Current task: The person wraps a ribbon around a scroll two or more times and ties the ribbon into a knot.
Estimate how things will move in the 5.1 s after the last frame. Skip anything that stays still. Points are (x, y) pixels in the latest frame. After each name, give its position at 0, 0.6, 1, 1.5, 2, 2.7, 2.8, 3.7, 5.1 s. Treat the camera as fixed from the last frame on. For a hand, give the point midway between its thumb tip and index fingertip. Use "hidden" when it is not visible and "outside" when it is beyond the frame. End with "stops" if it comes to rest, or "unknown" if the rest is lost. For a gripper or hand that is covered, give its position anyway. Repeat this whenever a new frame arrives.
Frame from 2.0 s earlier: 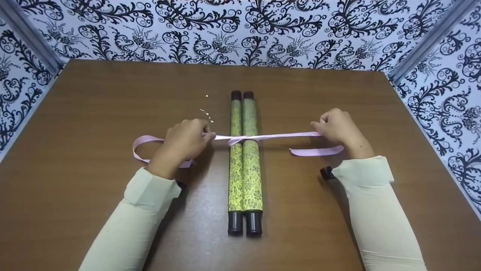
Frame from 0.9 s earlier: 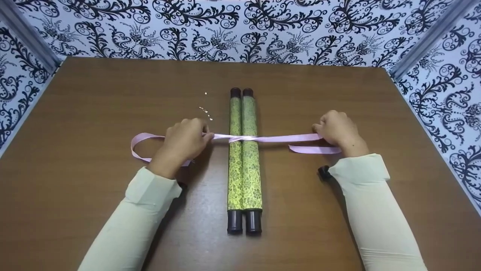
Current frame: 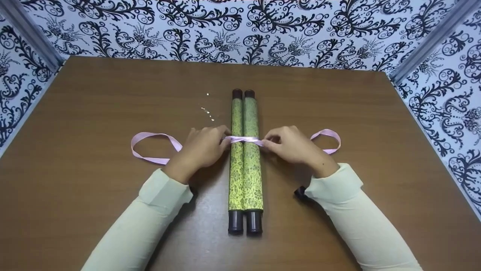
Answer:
left hand: (233, 140) (229, 142) (237, 138) (234, 133) (243, 127) (244, 123) (244, 123) (242, 119) (242, 124)
right hand: (263, 147) (267, 152) (268, 148) (273, 144) (270, 137) (268, 127) (268, 126) stops

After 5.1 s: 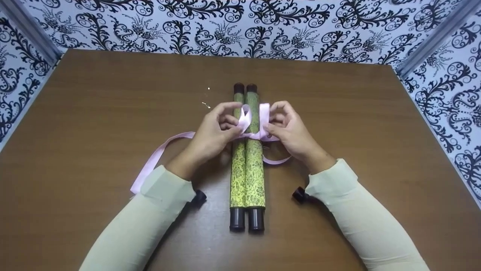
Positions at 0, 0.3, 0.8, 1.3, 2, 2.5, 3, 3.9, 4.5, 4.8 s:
left hand: (244, 119) (248, 127) (253, 133) (253, 134) (252, 137) (251, 134) stops
right hand: (267, 120) (262, 124) (258, 129) (255, 134) (253, 137) (253, 136) (254, 133) (255, 139) (252, 133) (253, 132)

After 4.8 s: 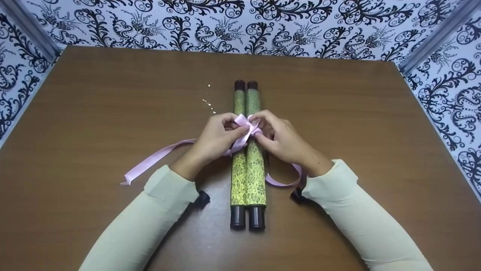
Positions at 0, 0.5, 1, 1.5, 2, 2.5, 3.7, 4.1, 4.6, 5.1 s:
right hand: (254, 130) (251, 141) (252, 141) (254, 142) (256, 150) (254, 147) (256, 137) (256, 134) (259, 139) (260, 143)

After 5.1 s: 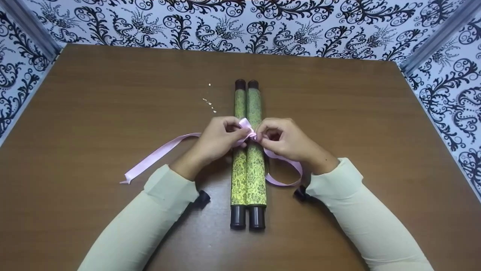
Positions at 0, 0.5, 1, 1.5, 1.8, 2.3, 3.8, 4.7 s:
left hand: (251, 134) (251, 134) (250, 134) (248, 130) (242, 128) (229, 123) (226, 128) (217, 131)
right hand: (260, 143) (258, 141) (259, 142) (260, 138) (265, 132) (273, 124) (274, 121) (279, 136)

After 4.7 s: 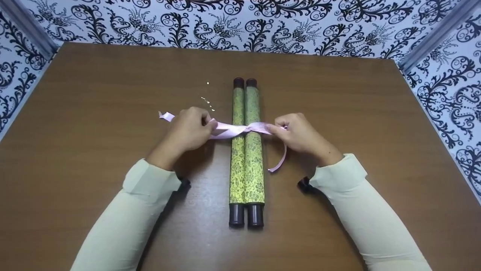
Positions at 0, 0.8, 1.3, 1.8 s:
left hand: (216, 129) (214, 132) (208, 78) (207, 96)
right hand: (278, 134) (276, 138) (284, 100) (286, 97)

